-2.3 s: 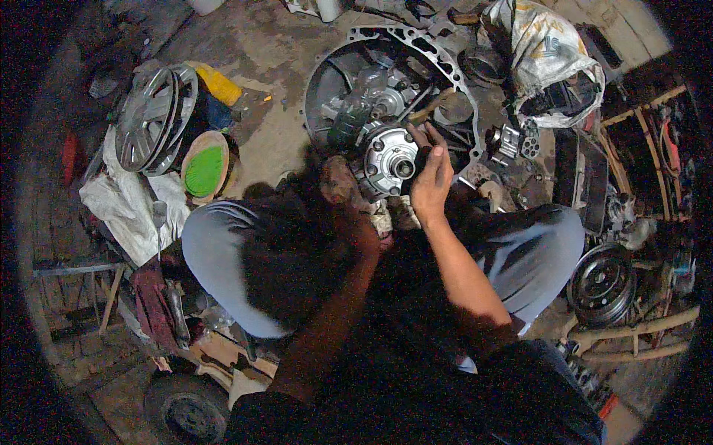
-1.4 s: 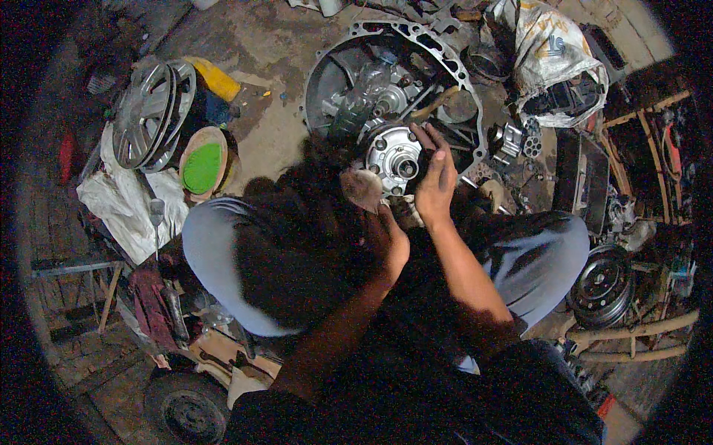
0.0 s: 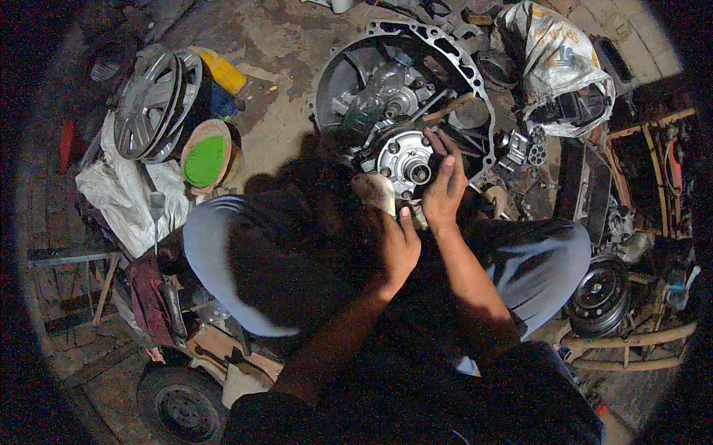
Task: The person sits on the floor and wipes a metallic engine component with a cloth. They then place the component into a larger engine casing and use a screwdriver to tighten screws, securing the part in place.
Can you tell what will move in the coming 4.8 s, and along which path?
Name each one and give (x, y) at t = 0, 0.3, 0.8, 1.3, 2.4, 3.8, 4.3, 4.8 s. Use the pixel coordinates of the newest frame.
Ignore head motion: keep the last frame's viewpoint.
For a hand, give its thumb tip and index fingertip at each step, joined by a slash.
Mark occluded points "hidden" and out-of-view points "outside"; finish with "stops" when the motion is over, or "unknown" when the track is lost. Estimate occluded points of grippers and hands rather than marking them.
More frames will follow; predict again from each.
dirty off-white cloth: (374, 192) (375, 190) (373, 183) (375, 154) (381, 145) (377, 199) (383, 231) (451, 209)
left hand: (406, 215)/(385, 196) (409, 208)/(389, 184) (400, 201)/(380, 181) (404, 172)/(375, 154) (392, 148)/(390, 136) (370, 207)/(367, 207) (369, 206)/(368, 208) (399, 191)/(388, 181)
right hand: (451, 153)/(441, 134) (452, 153)/(441, 135) (454, 154)/(440, 135) (454, 156)/(441, 135) (492, 158)/(460, 136) (512, 161)/(477, 143) (421, 217)/(420, 194) (475, 194)/(482, 188)

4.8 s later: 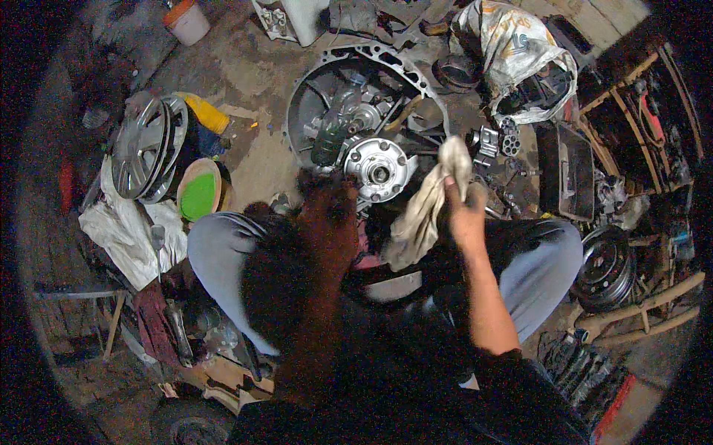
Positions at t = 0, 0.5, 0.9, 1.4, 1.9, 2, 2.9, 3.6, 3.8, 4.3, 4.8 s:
silver cylindrical metal compressor: (375, 170) (388, 164) (383, 169) (372, 178) (374, 188) (374, 189) (385, 184) (382, 187) (382, 185) (386, 184) (375, 182)
dirty off-white cloth: (427, 209) (462, 164) (453, 178) (453, 178) (453, 178) (453, 178) (453, 178) (448, 192) (452, 189) (489, 154) (408, 127)
left hand: (360, 193)/(352, 187) (403, 194)/(401, 141) (385, 176)/(386, 152) (363, 200)/(359, 179) (372, 217)/(366, 203) (377, 220)/(372, 209) (382, 215)/(386, 205) (380, 219)/(382, 207) (385, 218)/(387, 207) (392, 220)/(392, 208) (396, 223)/(397, 213)
right hand: (441, 188)/(451, 182) (463, 167)/(474, 151) (432, 163)/(432, 160) (405, 190)/(402, 178) (416, 203)/(419, 185) (418, 205)/(420, 187) (457, 206)/(461, 211) (436, 218)/(442, 226) (456, 209)/(454, 212) (536, 171)/(544, 169) (446, 187)/(452, 182)

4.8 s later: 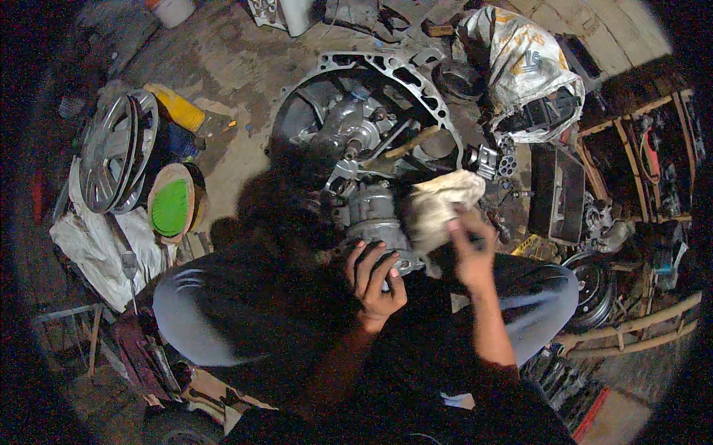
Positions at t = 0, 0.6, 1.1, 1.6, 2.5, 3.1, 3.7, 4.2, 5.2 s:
silver cylindrical metal compressor: (375, 222) (363, 232) (374, 226) (371, 235) (370, 230) (368, 236) (373, 237) stops
dirty off-white cloth: (443, 204) (374, 169) (387, 174) (363, 172) (390, 179) (378, 182) (364, 189) (392, 192) (374, 222)
left hand: (395, 267)/(396, 256) (400, 270)/(404, 257) (406, 272)/(409, 260) (411, 270)/(409, 261) (406, 265)/(408, 255) (408, 269)/(408, 259) (412, 275)/(415, 263) (414, 278)/(411, 267) (411, 270)/(413, 257)
right hand: (451, 230)/(458, 223) (377, 221)/(379, 207) (394, 164)/(401, 161) (358, 194)/(362, 177) (379, 184)/(382, 173) (365, 184)/(375, 181) (355, 180)/(363, 177) (353, 184)/(372, 174) (442, 204)/(443, 202)

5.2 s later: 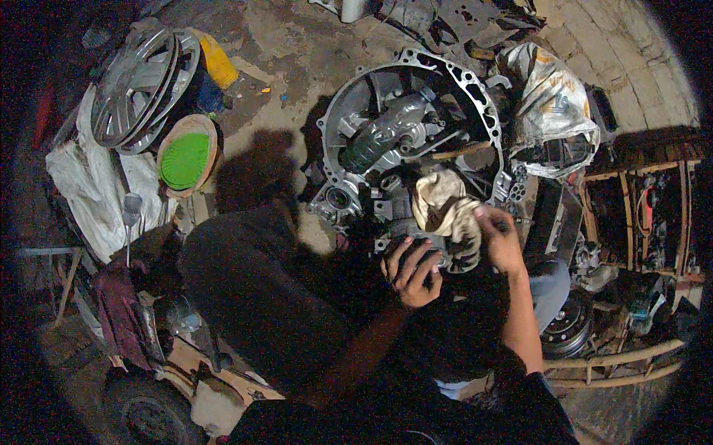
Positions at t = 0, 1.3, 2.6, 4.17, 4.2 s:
silver cylindrical metal compressor: (404, 225) (389, 240) (393, 225) (415, 219) (415, 220)
dirty off-white cloth: (446, 209) (432, 200) (430, 220) (435, 217) (437, 218)
left hand: (432, 266)/(438, 254) (429, 269)/(427, 262) (440, 278)/(422, 259) (412, 262)/(417, 254) (412, 262)/(417, 253)
right hand: (475, 209)/(471, 209) (408, 242)/(410, 196) (414, 240)/(422, 201) (439, 251)/(443, 233) (440, 256)/(443, 236)

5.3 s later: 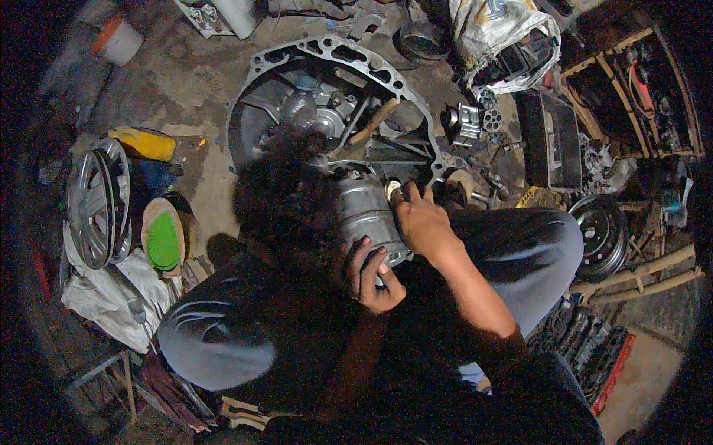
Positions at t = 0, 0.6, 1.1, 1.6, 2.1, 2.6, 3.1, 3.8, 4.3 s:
silver cylindrical metal compressor: (365, 215) (363, 220) (356, 205) (352, 225) (359, 234) (363, 238) (352, 248) (361, 234) (361, 211)
dirty off-white cloth: (394, 191) (446, 216) (399, 181) (398, 190) (431, 149) (371, 183) (361, 187) (396, 172) (400, 166)
left hand: (381, 263)/(382, 251) (382, 255)/(377, 240) (363, 242)/(347, 234) (324, 259)/(335, 232) (329, 265)/(343, 236) (334, 266)/(346, 244) (358, 267)/(329, 242) (330, 257)/(313, 229) (324, 257)/(306, 232)
right hand: (409, 219)/(405, 202) (449, 228)/(452, 205) (395, 196)/(398, 184) (394, 203)/(396, 188) (444, 146)/(440, 139) (377, 184)/(380, 179) (388, 188)/(381, 187) (425, 178)/(413, 170) (421, 166)/(410, 161)

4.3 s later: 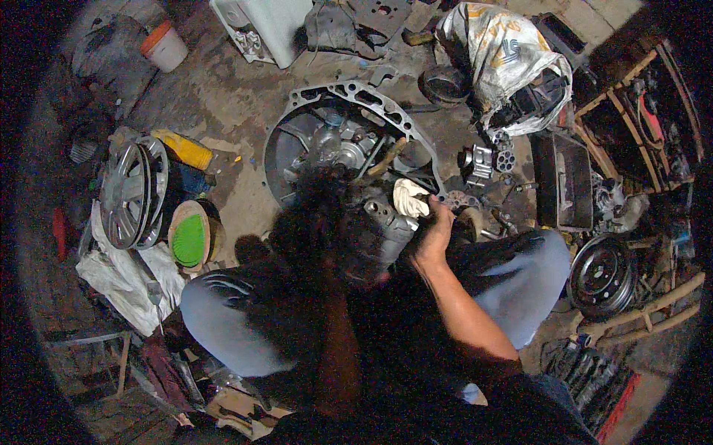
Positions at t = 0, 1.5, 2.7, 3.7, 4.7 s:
silver cylindrical metal compressor: (373, 234) (371, 219) (361, 231) stops
dirty off-white cloth: (411, 198) (478, 206) (423, 260) hidden hidden
clear plastic bottle with blue cap: (317, 154) (317, 154) (317, 154) (256, 145) (266, 156)
left hand: (336, 271)/(324, 249) (332, 229)/(328, 217) (268, 190)/(255, 172) (270, 167)/(258, 141) (268, 187)/(257, 156)
right hand: (430, 199)/(421, 195) (509, 196)/(498, 193) (487, 188)/(476, 187) (384, 154)/(386, 155) (324, 177)/(327, 174)

